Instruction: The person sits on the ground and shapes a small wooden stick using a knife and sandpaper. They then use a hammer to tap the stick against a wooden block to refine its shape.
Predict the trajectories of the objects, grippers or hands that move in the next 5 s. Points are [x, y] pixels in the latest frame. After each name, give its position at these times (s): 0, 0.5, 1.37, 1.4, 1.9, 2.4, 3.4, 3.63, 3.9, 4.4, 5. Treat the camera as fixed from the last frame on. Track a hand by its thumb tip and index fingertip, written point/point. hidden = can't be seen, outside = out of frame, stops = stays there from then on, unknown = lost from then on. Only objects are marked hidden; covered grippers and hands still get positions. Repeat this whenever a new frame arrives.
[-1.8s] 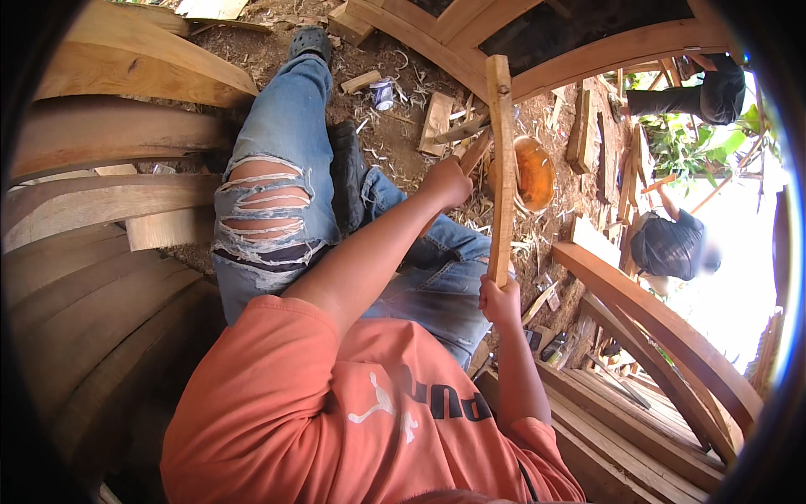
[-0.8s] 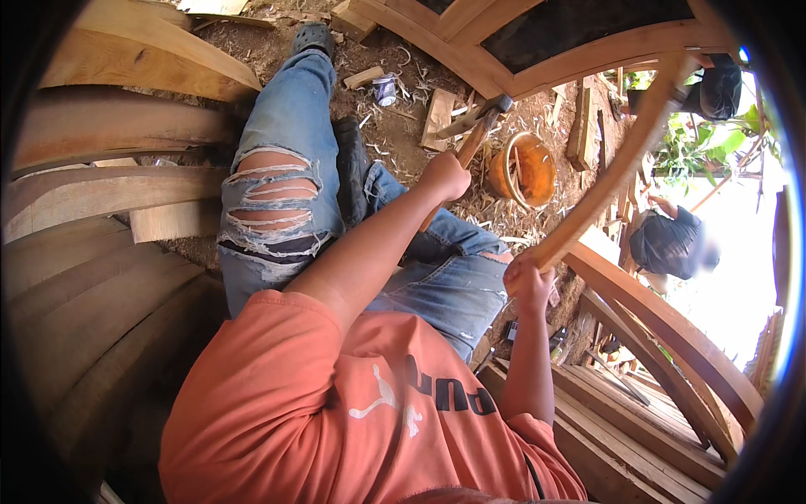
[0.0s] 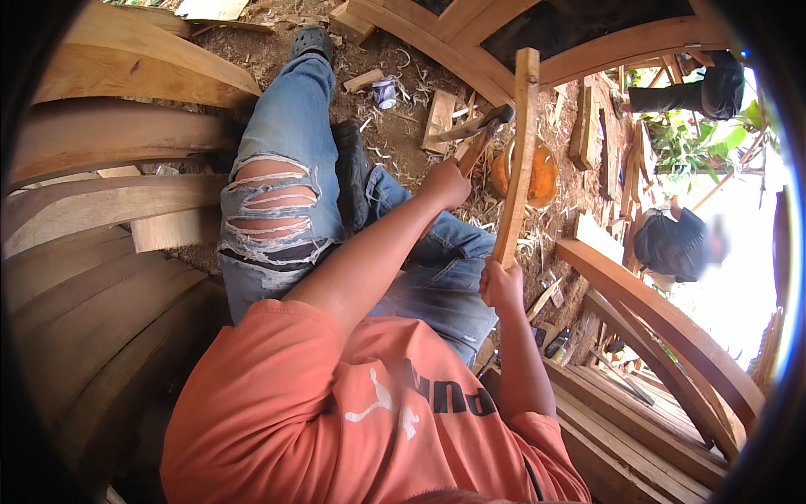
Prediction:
long wooden batten: [520, 164] [557, 143] [553, 153] [520, 162] [527, 145] [573, 155] [603, 171] [518, 157] [504, 162] [576, 144] [540, 144]
right hand: [496, 255]/[494, 262] [496, 255]/[494, 261] [494, 257]/[490, 263] [494, 257]/[489, 262] [490, 252]/[487, 262] [504, 253]/[500, 259] [512, 248]/[507, 253] [495, 254]/[493, 260] [490, 254]/[489, 262] [504, 248]/[501, 250] [493, 249]/[490, 261]

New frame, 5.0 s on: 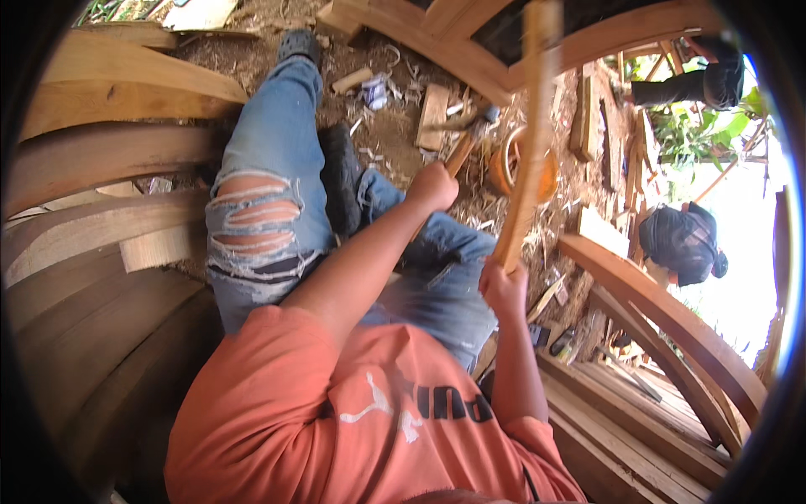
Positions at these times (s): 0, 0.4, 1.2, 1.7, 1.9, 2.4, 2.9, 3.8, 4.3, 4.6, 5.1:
hammer-like adze with wooden handle: [460, 152] [451, 149] [451, 150] [455, 156] [454, 152] [440, 139] [429, 142] [426, 130] [437, 138] [442, 130] [531, 131]
long wooden batten: [535, 141] [579, 142] [555, 144] [485, 151] [533, 143] [579, 229] [534, 237] stops
left hand: [451, 171]/[442, 167] [447, 174]/[438, 169] [444, 174]/[437, 168] [446, 178]/[439, 171] [445, 177]/[437, 170] [439, 168]/[432, 166] [438, 166]/[430, 167] [435, 154]/[431, 158] [451, 160]/[441, 167] [444, 141]/[427, 114] [348, 81]/[334, 72]
right hand: [491, 252]/[488, 265] [490, 258]/[486, 264] [486, 257]/[483, 266] [479, 255]/[478, 268] [479, 253]/[478, 266] [538, 276]/[532, 287] [531, 256]/[551, 256] [457, 115]/[464, 113] [425, 202]/[435, 184] [438, 179]/[445, 176] [508, 184]/[508, 176]

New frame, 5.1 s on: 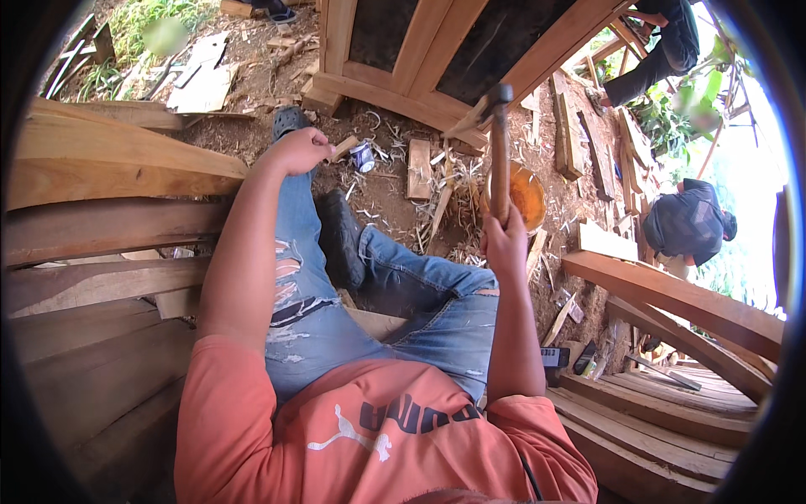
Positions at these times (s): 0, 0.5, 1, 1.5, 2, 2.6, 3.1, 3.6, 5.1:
hammer-like adze with wooden handle: [500, 164] [462, 177] [449, 186] [458, 192] [467, 184] [459, 185] [467, 185] [487, 162] [471, 213]
thin pale wooden stick: hidden hidden hidden hidden [385, 173] [385, 173] [385, 173] [385, 173] [362, 175]
left hand: [334, 151]/[323, 144] [337, 136]/[328, 128] [339, 142]/[330, 134] [337, 144]/[327, 137] [335, 146]/[327, 137] [333, 146]/[325, 138] [333, 148]/[327, 139] [330, 148]/[323, 139] [335, 186]/[333, 187]
right hand: [488, 218]/[489, 210] [454, 221]/[455, 225] [442, 228]/[448, 231] [451, 230]/[454, 231] [452, 223]/[455, 227] [450, 220]/[452, 227] [452, 223]/[453, 228] [459, 213]/[459, 219] [457, 243]/[455, 255]

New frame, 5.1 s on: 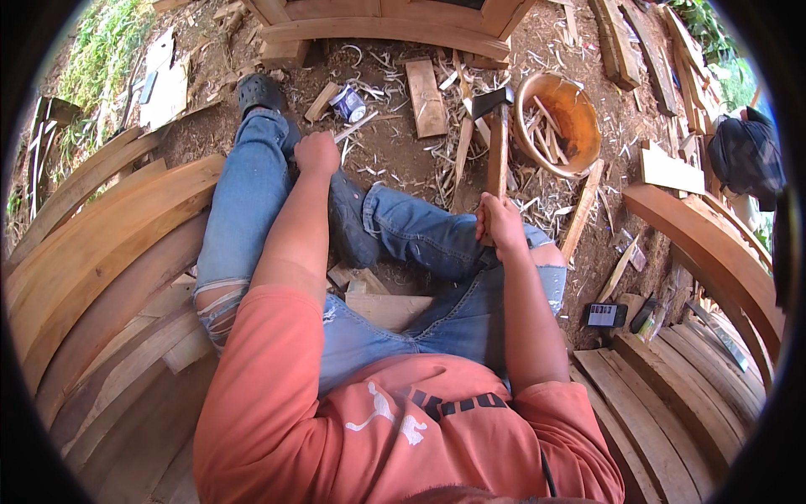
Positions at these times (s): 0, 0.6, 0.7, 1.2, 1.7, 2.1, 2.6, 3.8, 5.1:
hammer-like adze with wooden handle: [497, 154] [495, 150] [495, 150] [489, 147] [488, 147] [485, 155] [487, 167] [493, 144] [445, 136]
thin pale wooden stick: [354, 127] [361, 126] [361, 128] [376, 63] [403, 75] [506, 302] [563, 442] [430, 108] [422, 108]
left hand: [328, 148]/[327, 148] [323, 148]/[320, 144] [325, 147]/[321, 142] [350, 70]/[364, 77] [342, 99]/[366, 85] [421, 296]/[424, 262] outside/[574, 495] [408, 122]/[402, 119] [403, 125]/[399, 120]
right hand: [485, 195]/[483, 211] [481, 192]/[479, 205] [480, 193]/[478, 206] [475, 186]/[472, 201] [470, 188]/[467, 204] [473, 192]/[469, 209] [486, 204]/[482, 221] [476, 191]/[478, 198] [454, 178]/[463, 178]

